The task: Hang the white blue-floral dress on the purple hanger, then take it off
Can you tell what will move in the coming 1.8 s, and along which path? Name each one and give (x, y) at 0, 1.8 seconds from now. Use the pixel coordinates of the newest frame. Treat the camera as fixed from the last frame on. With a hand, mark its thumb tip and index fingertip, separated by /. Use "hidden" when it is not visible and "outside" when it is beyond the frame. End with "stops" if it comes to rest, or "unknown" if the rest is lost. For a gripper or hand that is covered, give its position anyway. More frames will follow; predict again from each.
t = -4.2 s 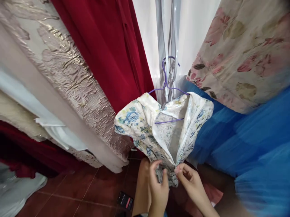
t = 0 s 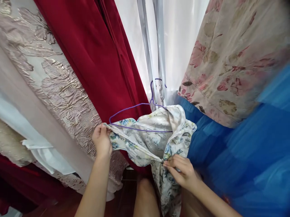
white blue-floral dress: (159, 148) (161, 160)
left hand: (107, 125)/(108, 128) (121, 176)/(125, 165)
right hand: (168, 166)/(166, 171) (174, 113)/(174, 116)

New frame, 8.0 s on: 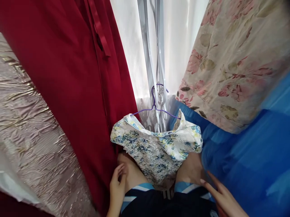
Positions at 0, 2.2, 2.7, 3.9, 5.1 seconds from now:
purple wire hanger: (155, 108) hidden (168, 108) stops

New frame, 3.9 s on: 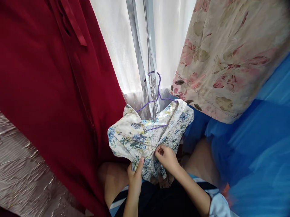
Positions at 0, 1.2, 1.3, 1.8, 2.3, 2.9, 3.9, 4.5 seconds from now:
white blue-floral dress: (150, 142) (148, 142) (152, 138) (154, 136) (159, 141) (154, 135) (186, 135) (174, 172)
left hand: (142, 158)/(140, 156) (159, 165)/(162, 172) (155, 164)/(157, 170) (161, 163)/(163, 160) (162, 112)/(163, 114) (115, 91)/(120, 92) (185, 144)/(188, 148) (178, 146)/(179, 151)
right hand: (157, 152)/(157, 154) (162, 130)/(162, 136) (159, 122)/(159, 126) (163, 116)/(162, 120) (163, 116)/(164, 123) (165, 144)/(170, 151) (168, 156)/(164, 151) (179, 196)/(163, 172)

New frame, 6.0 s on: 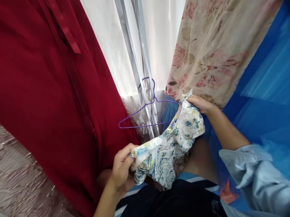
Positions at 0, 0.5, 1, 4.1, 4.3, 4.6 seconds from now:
white blue-floral dress: (168, 148) (161, 139) (166, 139) (146, 145) (146, 145) (147, 139)
left hand: (134, 154)/(136, 158) (114, 127)/(121, 125) (133, 112)/(136, 110) (122, 169)/(123, 162) (136, 173)/(127, 172) (162, 162)/(158, 153)
right hand: (181, 99)/(182, 104) (183, 105)/(182, 109) (180, 107)/(179, 109) (157, 164)/(159, 169) (161, 159)/(164, 162) (160, 157)/(161, 161)

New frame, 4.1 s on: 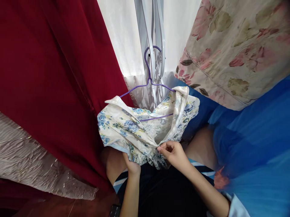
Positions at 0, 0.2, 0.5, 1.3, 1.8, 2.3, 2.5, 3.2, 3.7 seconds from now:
white blue-floral dress: (147, 130) (148, 130) (149, 124) (148, 123) (147, 119) (152, 126) (150, 122) (172, 143) (178, 168)
left hand: (122, 150)/(123, 143) (136, 155)/(126, 153) (163, 147)/(160, 138) (160, 153)/(162, 157) (154, 140)/(153, 135) (143, 85)/(144, 89) (108, 79)/(111, 81) (157, 134)/(158, 135) (164, 148)/(174, 143)
right hand: (157, 149)/(159, 153) (163, 144)/(165, 148) (162, 143)/(163, 147) (154, 108)/(155, 112) (159, 104)/(157, 107) (153, 112)/(155, 116) (158, 128)/(160, 133) (163, 155)/(161, 144) (186, 167)/(181, 167)

